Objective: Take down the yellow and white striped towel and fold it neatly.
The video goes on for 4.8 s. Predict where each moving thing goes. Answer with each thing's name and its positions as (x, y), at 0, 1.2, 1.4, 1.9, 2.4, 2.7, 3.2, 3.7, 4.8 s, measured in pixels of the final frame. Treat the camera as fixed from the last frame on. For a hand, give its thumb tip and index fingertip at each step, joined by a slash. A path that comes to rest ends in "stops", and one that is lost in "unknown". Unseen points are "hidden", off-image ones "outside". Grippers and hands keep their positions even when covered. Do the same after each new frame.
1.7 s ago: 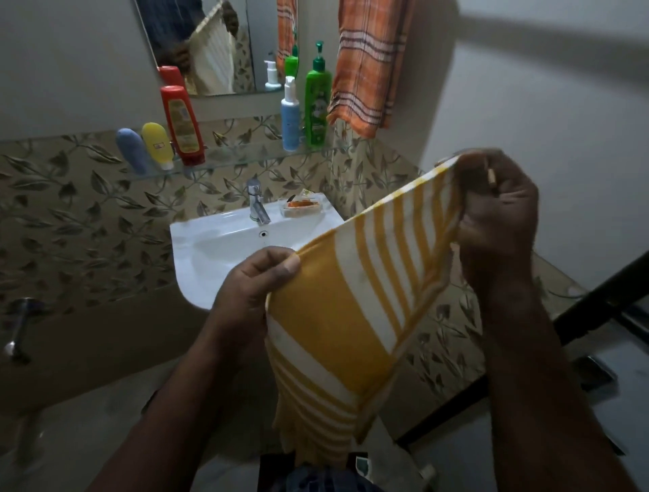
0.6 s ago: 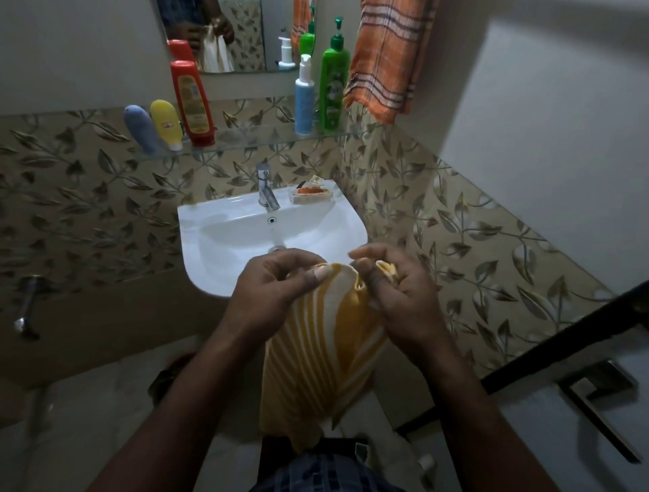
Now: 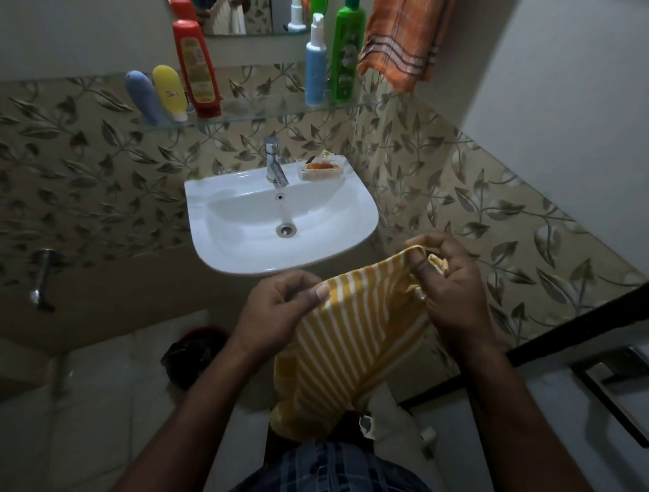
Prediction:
yellow and white striped towel: (343, 333) (370, 320) (376, 309) (362, 296) (335, 302) (341, 310) (340, 348) (347, 330) (335, 358)
left hand: (324, 287)/(325, 296) (364, 303)/(356, 314) (346, 296)/(342, 299) (365, 256)/(353, 257) (343, 257)/(338, 260) (336, 292)/(331, 297) (341, 290)/(339, 292) (330, 289)/(330, 296) (342, 314)/(334, 316)
right hand: (411, 249)/(405, 246) (378, 275)/(376, 279) (404, 262)/(401, 257) (365, 255)/(370, 259) (347, 271)/(347, 260) (360, 270)/(360, 273) (342, 305)/(349, 303) (376, 280)/(389, 271) (345, 312)/(351, 314)

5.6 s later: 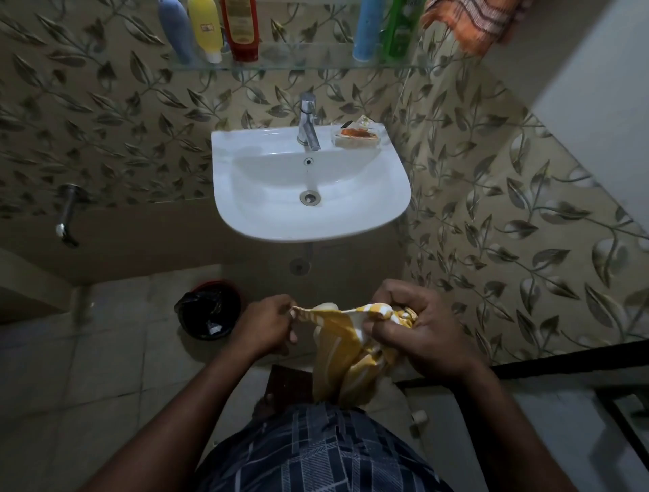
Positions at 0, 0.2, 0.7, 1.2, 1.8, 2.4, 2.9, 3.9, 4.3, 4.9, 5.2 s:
yellow and white striped towel: (348, 350) (342, 354) (304, 348) (339, 331) (369, 325) (354, 321) (353, 325) (381, 336) (374, 332) (382, 321) (383, 320)
left hand: (291, 310)/(296, 320) (290, 297)/(295, 305) (301, 303)/(317, 265) (355, 261)/(368, 259) (382, 276)/(380, 270) (364, 270)/(363, 267) (369, 259)/(372, 255) (393, 264)/(387, 265) (385, 263)/(382, 264) (387, 274)/(383, 257) (393, 277)/(387, 271)
right hand: (366, 324)/(382, 328) (365, 336)/(383, 337) (323, 365)/(333, 361) (392, 241)/(383, 263) (429, 212)/(401, 241) (390, 261)/(392, 269) (384, 266)/(396, 266) (409, 272)/(422, 273) (407, 265)/(420, 264) (405, 243)/(421, 237) (410, 236)/(421, 223)

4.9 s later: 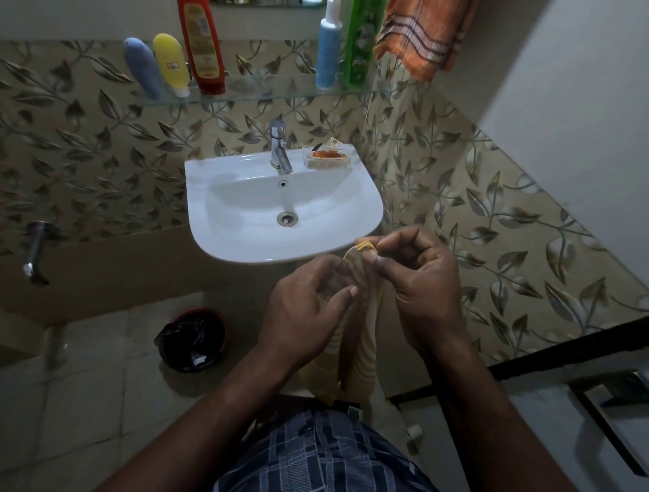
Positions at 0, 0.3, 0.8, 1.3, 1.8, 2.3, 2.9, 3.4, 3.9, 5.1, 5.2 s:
yellow and white striped towel: (353, 335) (354, 333) (353, 319) (340, 319) (328, 342) (321, 361) (338, 334) (341, 328) (343, 318) (363, 343) (366, 337)
left hand: (355, 288)/(349, 272) (361, 290)/(355, 285) (341, 270)/(330, 288) (322, 272)/(329, 274) (308, 281)/(314, 282) (333, 290)/(338, 286) (334, 303)/(332, 300) (336, 298)/(325, 305) (324, 290)/(325, 290) (349, 307)/(347, 303) (352, 309)/(347, 302)
right hand: (368, 257)/(381, 250) (372, 250)/(381, 237) (386, 244)/(393, 234) (377, 252)/(374, 232) (353, 283)/(348, 277) (342, 297)/(327, 279) (378, 264)/(380, 272) (396, 255)/(399, 260) (401, 254)/(405, 254) (403, 264)/(410, 270) (414, 260)/(420, 266)

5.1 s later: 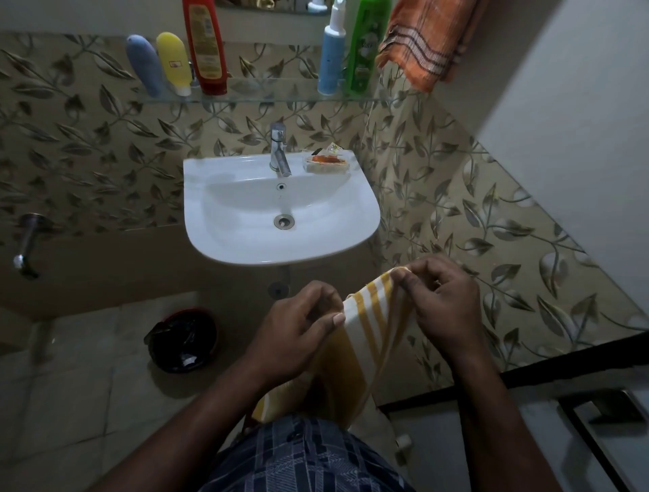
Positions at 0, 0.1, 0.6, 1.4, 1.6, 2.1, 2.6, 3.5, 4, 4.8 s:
yellow and white striped towel: (352, 350) (355, 344) (359, 330) (348, 337) (349, 335) (354, 324) (348, 322) (331, 368) (330, 366) (353, 335)
left hand: (340, 313)/(338, 309) (342, 315)/(338, 308) (340, 322)/(334, 321) (332, 312)/(322, 304) (334, 310)/(327, 304) (328, 310)/(328, 305) (316, 296)/(311, 300) (328, 311)/(325, 297) (328, 318)/(321, 306) (335, 317)/(330, 318)
right hand: (396, 272)/(402, 278) (407, 268)/(413, 275) (404, 270)/(411, 274) (421, 249)/(422, 256) (423, 247)/(426, 253) (423, 241)/(425, 247) (414, 246)/(419, 252) (327, 318)/(325, 291) (341, 314)/(352, 310) (403, 267)/(419, 268)

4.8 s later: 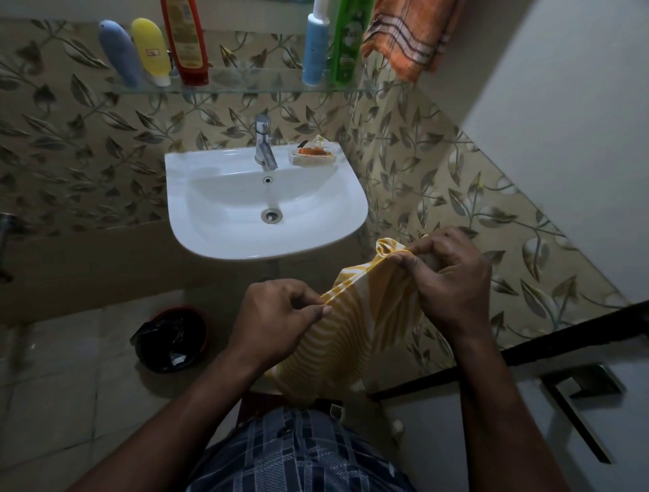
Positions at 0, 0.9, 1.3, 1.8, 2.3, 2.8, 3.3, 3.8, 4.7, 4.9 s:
yellow and white striped towel: (347, 325) (328, 353) (339, 346) (360, 322) (359, 320) (358, 330) (362, 327) (335, 348) (365, 320) (360, 316)
left hand: (328, 308)/(323, 309) (328, 302)/(334, 304) (332, 308)/(325, 303) (335, 299)/(329, 292) (324, 289)/(326, 280) (321, 295)/(332, 292) (326, 290)/(332, 289) (345, 292)/(351, 288) (305, 308)/(295, 302) (304, 293)/(293, 281)
right hand: (394, 255)/(410, 256) (327, 310)/(327, 298) (356, 290)/(367, 288) (396, 257)/(406, 260) (399, 256)/(410, 258) (399, 264)/(409, 264) (401, 266)/(409, 265) (347, 299)/(349, 295) (390, 270)/(395, 270) (397, 269)/(401, 269)

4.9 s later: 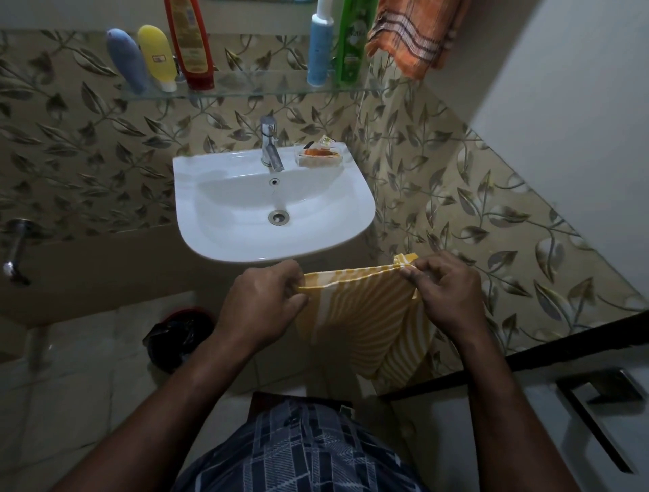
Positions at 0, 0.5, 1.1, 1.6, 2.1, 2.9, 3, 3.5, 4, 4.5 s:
yellow and white striped towel: (367, 320) (352, 324) (359, 331) (338, 320) (321, 340) (321, 324) (320, 319) (318, 299) (326, 300) (334, 264)
left hand: (310, 297)/(299, 285) (307, 276)/(290, 284) (304, 303)/(319, 301) (297, 319)/(329, 312) (324, 308)/(323, 306) (337, 279)/(335, 272) (337, 273)/(333, 269) (333, 248)/(329, 246) (341, 268)/(331, 265) (319, 295)/(308, 300)
right hand: (405, 271)/(409, 271) (402, 271)/(407, 272) (404, 267)/(403, 260) (383, 284)/(377, 265) (350, 296)/(353, 287) (344, 282)/(341, 269) (344, 279)/(341, 266) (338, 261)/(337, 245) (360, 249)/(360, 236) (385, 218)/(384, 206)

